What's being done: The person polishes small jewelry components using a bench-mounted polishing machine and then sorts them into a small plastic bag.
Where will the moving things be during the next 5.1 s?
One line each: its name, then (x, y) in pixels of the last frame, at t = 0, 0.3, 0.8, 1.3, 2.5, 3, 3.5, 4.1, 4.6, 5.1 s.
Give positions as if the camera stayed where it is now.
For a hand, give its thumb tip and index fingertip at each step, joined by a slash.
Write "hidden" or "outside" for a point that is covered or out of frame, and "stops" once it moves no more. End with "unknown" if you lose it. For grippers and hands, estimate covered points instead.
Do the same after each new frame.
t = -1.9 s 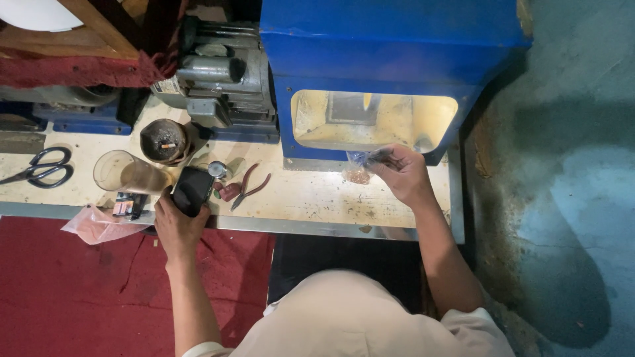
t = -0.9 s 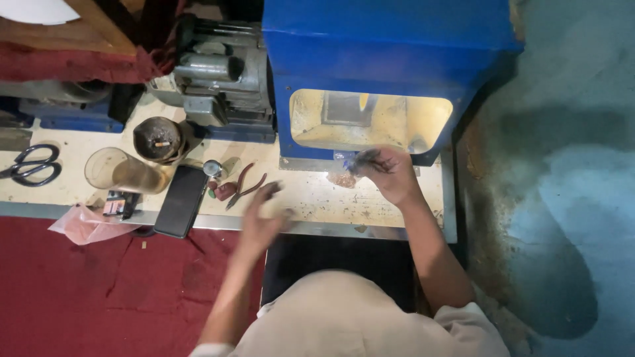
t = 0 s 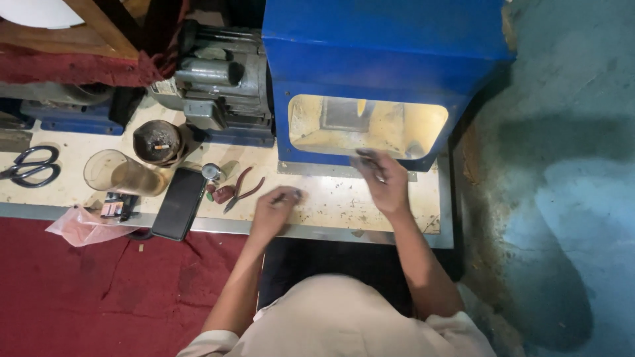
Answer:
small clear bag of rose-gold rings: (273, 149) (254, 141) (254, 131) stops
left hand: (300, 198)/(301, 190) (252, 154)/(250, 148) (260, 193)/(250, 180) (259, 200)/(251, 189) unknown
right hand: (357, 166)/(357, 152) (384, 186)/(380, 181) (387, 189)/(386, 185) (386, 189)/(383, 186) (361, 130)/(364, 118) (368, 128)/(374, 118) (372, 132)/(372, 121) (337, 138)/(337, 126) (343, 133)/(344, 124) (341, 128)/(346, 118)

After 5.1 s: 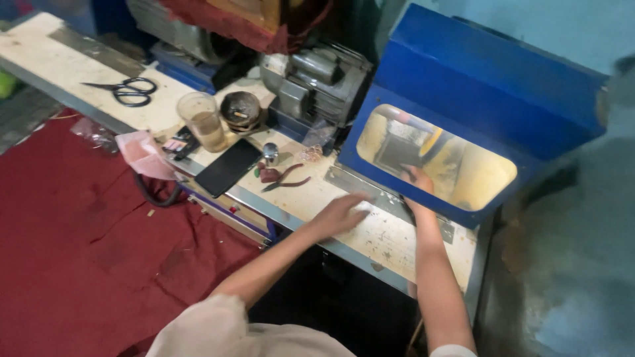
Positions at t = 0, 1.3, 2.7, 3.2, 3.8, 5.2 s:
small clear bag of rose-gold rings: (316, 143) (343, 189) (363, 202) (370, 204) (367, 205) (364, 202)
left hand: (365, 208)/(369, 196) (350, 180)/(349, 181) (374, 210)/(371, 189) (377, 214)/(378, 189) (370, 215)/(367, 193) (355, 195)/(345, 186)
right hand: (400, 170)/(407, 165) (392, 173)/(394, 166) (398, 183)/(403, 183) (397, 194)/(402, 169) (391, 190)/(391, 174) (384, 197)/(387, 190)

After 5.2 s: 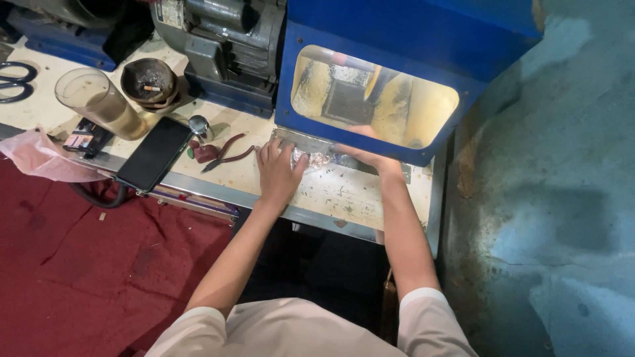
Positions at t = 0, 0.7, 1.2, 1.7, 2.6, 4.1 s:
left hand: (304, 155)/(292, 146) (312, 163)/(308, 146) (320, 174)/(315, 162) (308, 159)/(305, 147) (317, 159)/(313, 142) (330, 176)/(325, 156)
right hand: (334, 150)/(336, 142) (336, 143)/(338, 136) (326, 147)/(329, 126) (326, 151)/(329, 141) (334, 131)/(333, 110) (334, 128)/(338, 121)

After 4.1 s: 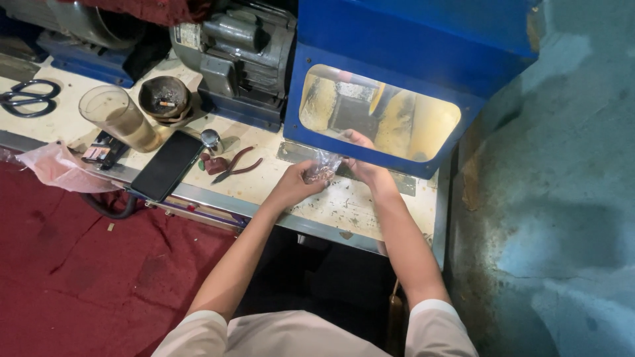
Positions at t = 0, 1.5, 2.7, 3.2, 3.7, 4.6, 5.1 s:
small clear bag of rose-gold rings: (323, 168) (316, 166) (267, 121) (262, 119) stops
left hand: (332, 189)/(327, 168) (319, 167)/(320, 163) (269, 117)/(269, 112) (283, 173)/(275, 153) (187, 288)/(196, 300) outside (144, 308)/(129, 335)
right hand: (336, 142)/(340, 135) (333, 159)/(329, 145) (339, 142)/(332, 144) (340, 142)/(332, 143) (339, 141)/(329, 141) (355, 131)/(350, 128) (354, 132)/(350, 130)

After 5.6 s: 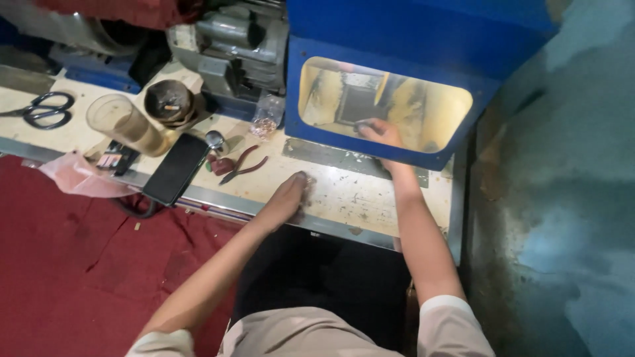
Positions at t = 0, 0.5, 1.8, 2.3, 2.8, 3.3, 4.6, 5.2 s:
small clear bag with blue marking: (305, 195) (338, 181) (336, 161) (338, 166) (344, 169) (341, 171) (334, 171) (326, 172)
pile of small rose-gold rings: hidden (346, 186) (329, 160) (333, 165) (347, 175) (356, 177) (346, 175) (342, 175)
left hand: (304, 175)/(306, 178) (335, 155)/(340, 161) (288, 175)/(280, 169) (328, 174)/(321, 162) (328, 166)/(322, 150) (332, 178)/(316, 149) (313, 169)/(317, 160) (294, 176)/(297, 168)
right hand: (358, 126)/(363, 120) (355, 129)/(354, 123) (361, 125)/(361, 123) (356, 160)/(358, 156) (353, 166)/(360, 156) (349, 167)/(356, 153) (358, 185)/(360, 174) (347, 190)/(347, 182)

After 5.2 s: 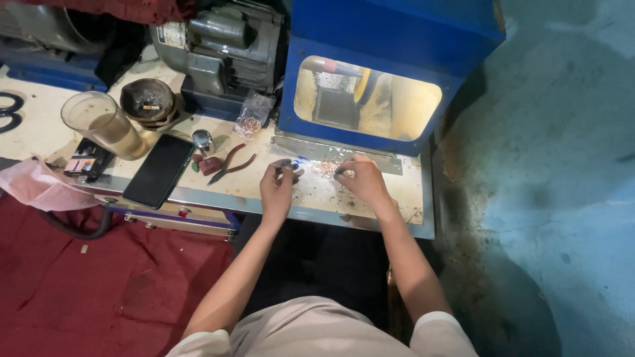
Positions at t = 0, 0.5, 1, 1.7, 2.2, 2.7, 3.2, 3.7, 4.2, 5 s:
small clear bag with blue marking: (313, 166) (302, 167) (305, 170) (304, 176) (304, 167) (237, 136) (234, 116) stops
left hand: (288, 169)/(289, 161) (280, 172)/(281, 162) (284, 175)/(283, 170) (317, 205)/(283, 161) (294, 185)/(303, 172) (249, 177)/(242, 162) (267, 171)/(262, 152) (317, 175)/(319, 166) (316, 171)/(317, 170) (316, 174)/(319, 171)
right hand: (338, 179)/(336, 172) (328, 176)/(327, 169) (320, 177)/(325, 161) (318, 176)/(333, 186) (313, 164)/(314, 168) (251, 135)/(255, 146) (269, 152)/(271, 141) (353, 166)/(355, 160) (355, 118)/(359, 112) (348, 115)/(370, 103)

